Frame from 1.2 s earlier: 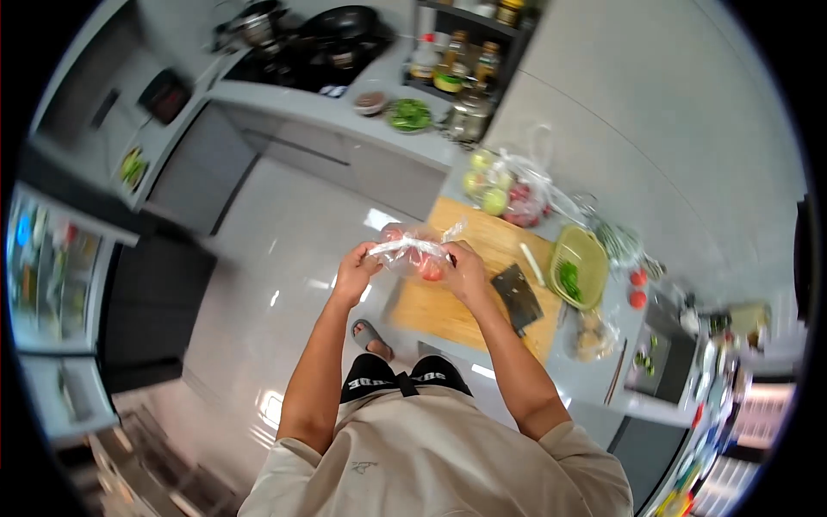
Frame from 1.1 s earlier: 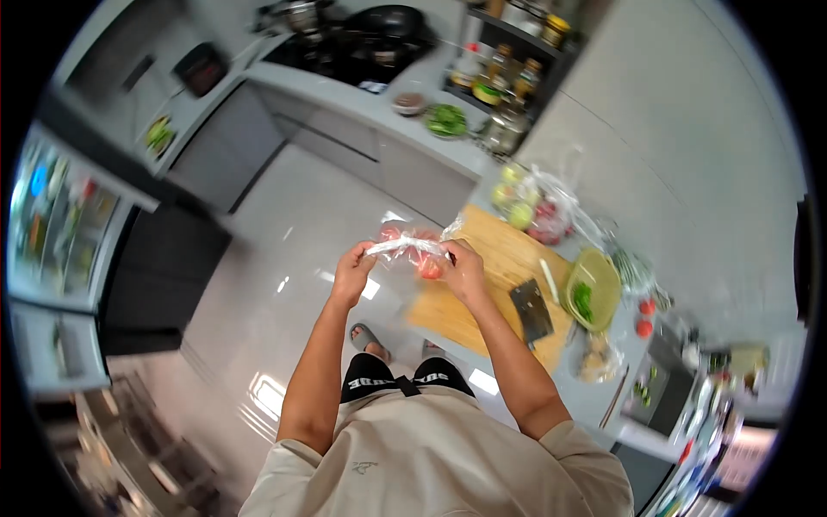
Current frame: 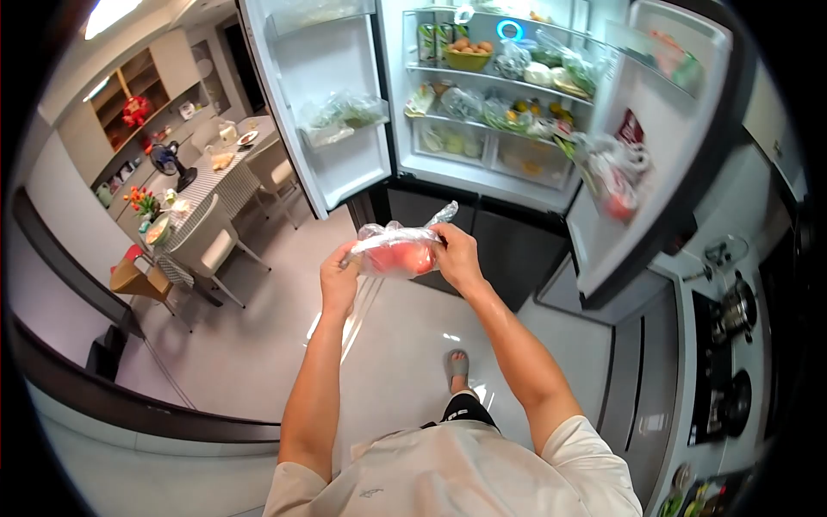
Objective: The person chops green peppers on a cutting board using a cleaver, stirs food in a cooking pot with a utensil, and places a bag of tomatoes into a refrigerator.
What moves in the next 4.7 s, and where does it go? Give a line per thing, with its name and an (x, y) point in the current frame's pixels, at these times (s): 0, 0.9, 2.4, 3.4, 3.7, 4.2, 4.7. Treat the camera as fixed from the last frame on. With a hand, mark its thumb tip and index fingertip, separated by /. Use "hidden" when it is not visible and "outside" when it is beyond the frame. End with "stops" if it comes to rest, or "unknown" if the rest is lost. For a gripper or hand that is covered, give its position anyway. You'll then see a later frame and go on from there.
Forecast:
clear plastic bag of tomatoes: (397, 252) (351, 83) (360, 93) hidden hidden hidden hidden
dark refrigerator door with red decoration: (323, 90) (323, 90) (320, 92) (437, 42) (457, 42) stops
left hand: (361, 253)/(362, 242) (330, 90)/(328, 87) (276, 145)/(284, 142) (451, 127)/(447, 105) (458, 126)/(454, 104) (558, 184)/(568, 170) (613, 211)/(621, 193)
right hand: (434, 241)/(432, 229) (370, 71)/(370, 65) (350, 135)/(351, 120) (480, 129)/(491, 124) (488, 131)/(494, 128) (592, 214)/(604, 212) (654, 242)/(665, 249)

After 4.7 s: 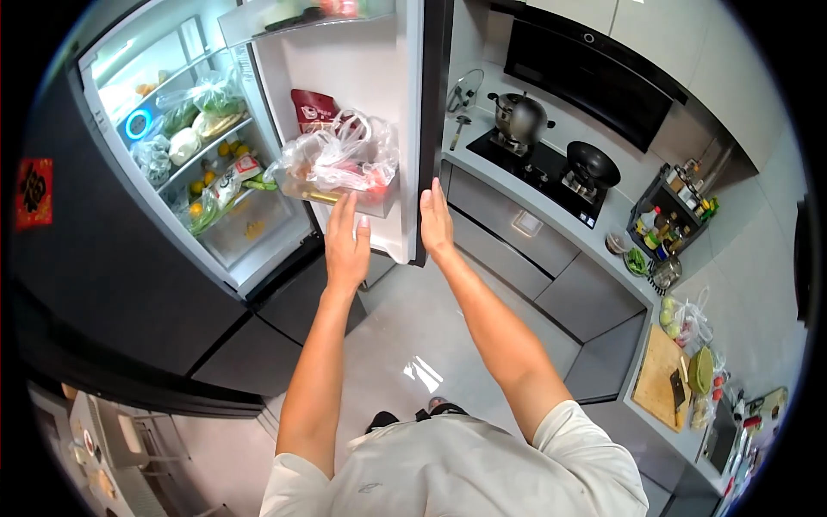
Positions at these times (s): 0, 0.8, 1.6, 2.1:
dark refrigerator door with small sticker: (362, 103) (242, 177) (209, 161) (231, 166)
left hand: (366, 220)/(356, 193) (252, 292)/(236, 279) (208, 270)/(196, 268) (386, 282)/(384, 264)
right hand: (426, 192)/(437, 178) (322, 253)/(310, 255) (242, 228)/(244, 219) (419, 280)/(421, 274)

